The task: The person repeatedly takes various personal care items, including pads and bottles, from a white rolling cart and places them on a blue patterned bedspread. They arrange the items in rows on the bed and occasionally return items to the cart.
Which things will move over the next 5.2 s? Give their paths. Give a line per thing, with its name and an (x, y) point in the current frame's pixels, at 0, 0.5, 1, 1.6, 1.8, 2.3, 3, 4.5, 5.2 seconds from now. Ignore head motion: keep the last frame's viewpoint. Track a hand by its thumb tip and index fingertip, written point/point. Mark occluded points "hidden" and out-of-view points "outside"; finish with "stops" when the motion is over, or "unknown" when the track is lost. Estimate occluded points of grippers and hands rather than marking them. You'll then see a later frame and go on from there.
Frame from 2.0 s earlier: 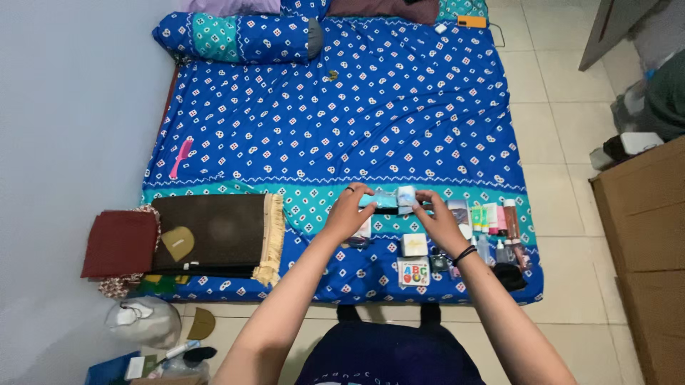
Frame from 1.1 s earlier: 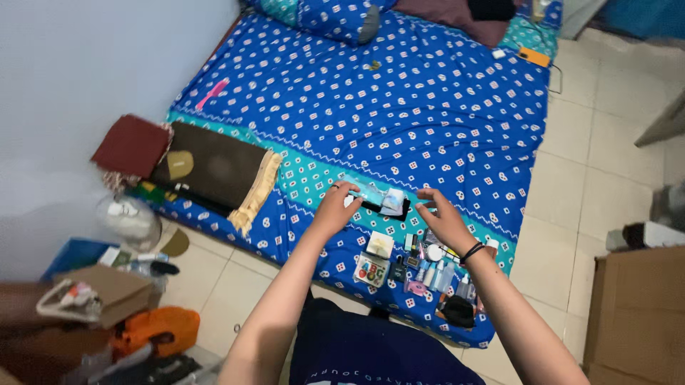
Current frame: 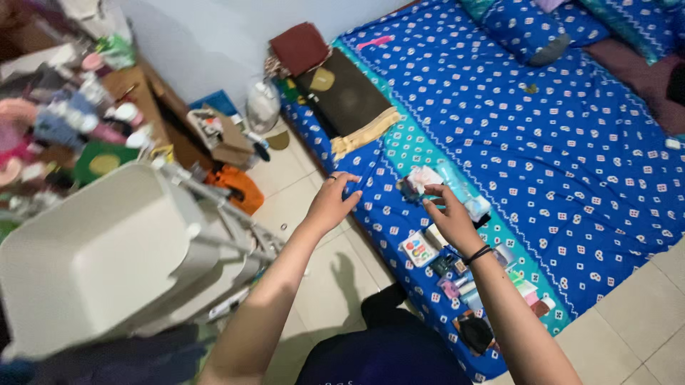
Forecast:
pink and white Mama Pad box: hidden hidden (187, 275) (187, 275) (187, 275) (187, 275) (187, 275) (187, 275) (216, 261)
left hand: (358, 195)/(355, 182) (314, 260)/(310, 247) (289, 309)/(279, 296) (288, 369)/(269, 358) outside/(255, 384) outside outside (216, 290)/(202, 279) (192, 244)/(180, 236)
right hand: (424, 203)/(426, 189) (380, 249)/(380, 234) (349, 279)/(345, 263) (343, 318)/(335, 303) (335, 334)/(326, 319) (316, 356)/(309, 340) outside/(264, 364) (259, 286)/(249, 274) (231, 258)/(231, 246)

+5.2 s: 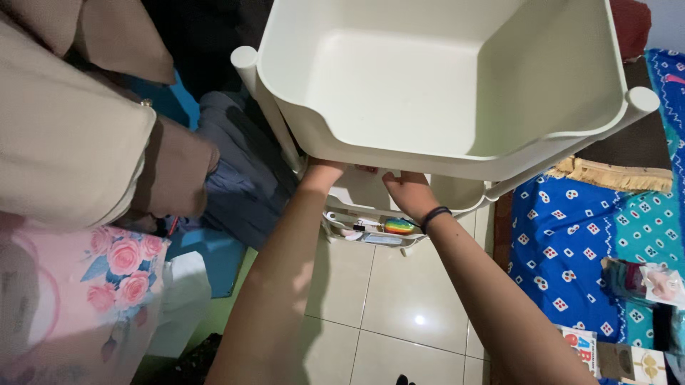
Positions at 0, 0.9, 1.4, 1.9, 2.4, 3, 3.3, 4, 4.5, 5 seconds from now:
pink and white Mama Pad box: (365, 168) (378, 184) (386, 179) (399, 174) (402, 187) (414, 257) (430, 298) outside outside outside
left hand: (355, 130)/(345, 112) (352, 155)/(347, 153) (377, 178)/(350, 161) (386, 188)/(349, 142) (390, 216)/(346, 173) (386, 279)/(343, 236) (391, 317)/(358, 270) outside outside outside
right hand: (384, 176)/(388, 163) (403, 176)/(410, 174) (394, 183)/(407, 176) (406, 191)/(433, 169) (413, 211)/(439, 183) (425, 279)/(451, 246) (446, 318)/(467, 282) outside outside outside

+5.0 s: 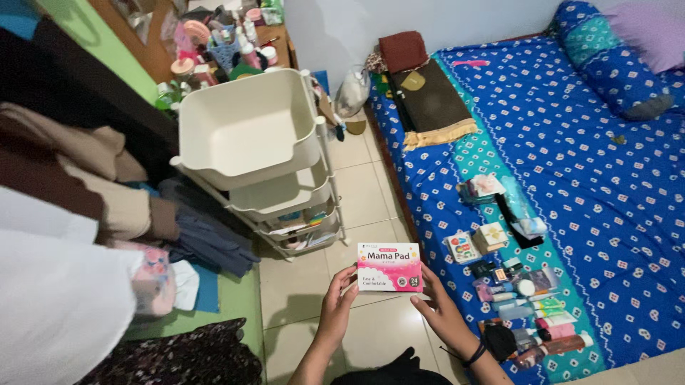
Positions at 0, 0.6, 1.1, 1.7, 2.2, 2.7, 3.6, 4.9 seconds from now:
pink and white Mama Pad box: (389, 267) (438, 249) (454, 218) (434, 171) (444, 177) (483, 158) (499, 130) (463, 141)
left hand: (355, 287)/(355, 270) (406, 267)/(402, 247) (422, 227)/(423, 209) (408, 175)/(414, 163) (418, 178)/(424, 165) (455, 174)/(464, 139) (471, 141)/(493, 108) (445, 158)/(450, 137)
right hand: (412, 299)/(420, 263) (456, 283)/(466, 253) (465, 255)/(482, 232) (434, 206)/(458, 193) (440, 209)/(464, 202) (484, 185)/(505, 180) (497, 159)/(516, 156) (464, 193)/(476, 196)

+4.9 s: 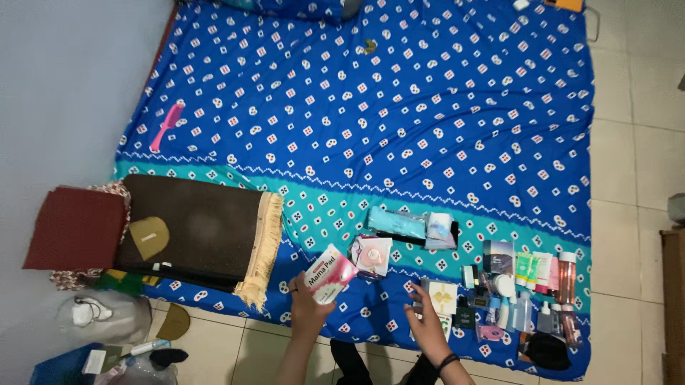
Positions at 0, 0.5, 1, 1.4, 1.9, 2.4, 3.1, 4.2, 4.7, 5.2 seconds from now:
pink and white Mama Pad box: (330, 274) (322, 260) (327, 252) (331, 252) (332, 255) (331, 252) (337, 251) stops
left hand: (335, 301)/(302, 271) (335, 280)/(301, 264) (342, 267)/(307, 257) (346, 267)/(311, 260) (345, 271)/(310, 264) (342, 278)/(324, 258) (376, 314)/(373, 298) (396, 345)/(397, 328) (407, 357)/(410, 340) (445, 370)/(448, 353)
right hand: (405, 307)/(412, 285) (393, 293)/(399, 272) (390, 283)/(395, 263) (390, 282)/(394, 263) (392, 287)/(398, 268) (396, 294)/(401, 272) (414, 328)/(415, 305) (456, 356)/(454, 333) outside/(463, 363) outside

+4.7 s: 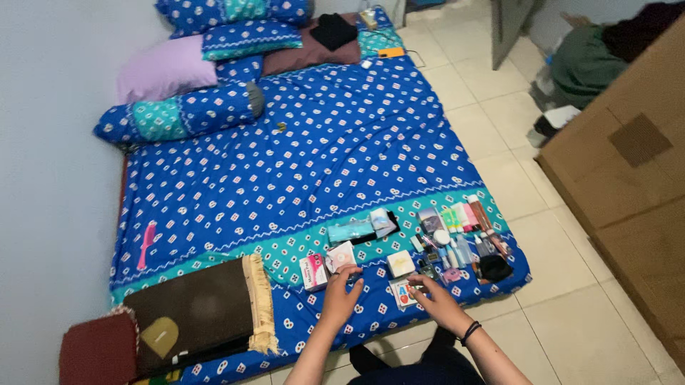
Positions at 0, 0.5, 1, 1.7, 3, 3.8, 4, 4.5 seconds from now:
left hand: (362, 281)/(359, 270) (389, 279)/(387, 269) (474, 289)/(470, 277) (569, 288)/(565, 277) (584, 211)/(578, 202) (625, 214)/(613, 205) (634, 214)/(622, 207) (620, 219)/(607, 212)
right hand: (412, 293)/(408, 279) (443, 298)/(438, 284) (522, 310)/(515, 298) (626, 320)/(618, 302) (631, 236)/(621, 224) (668, 215)/(648, 204) (671, 213)/(650, 202) (663, 211)/(642, 200)

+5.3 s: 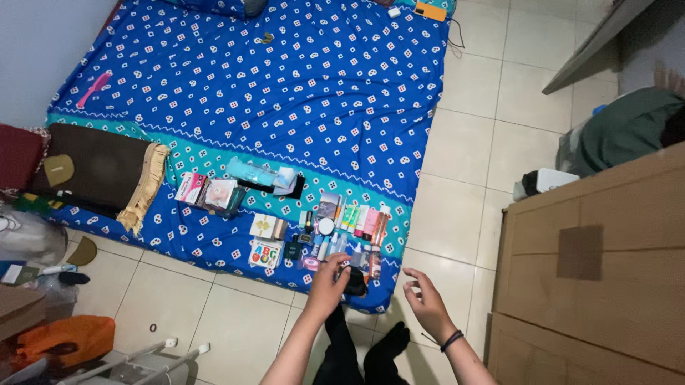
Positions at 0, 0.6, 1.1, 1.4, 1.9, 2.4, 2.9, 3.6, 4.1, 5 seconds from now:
tall orange bottle with white cap: (380, 226) (380, 226) (380, 226) (380, 226) (386, 232) (388, 234) (393, 233) (398, 235) (417, 244) (396, 279)
left hand: (348, 271)/(348, 258) (353, 257)/(355, 244) (364, 245)/(366, 238) (366, 241)/(368, 234) (367, 239)/(368, 233) (368, 239)/(369, 233) (367, 240)/(368, 234) (366, 249)/(368, 240) (379, 264)/(381, 255) (376, 307)/(371, 290)
right hand: (405, 288)/(404, 271) (393, 278)/(393, 268) (386, 263)/(390, 255) (382, 261)/(389, 255) (376, 251)/(391, 251) (378, 251)/(392, 254) (385, 249)/(392, 248) (390, 256)/(399, 254) (406, 272)/(414, 263) (396, 314)/(397, 292)

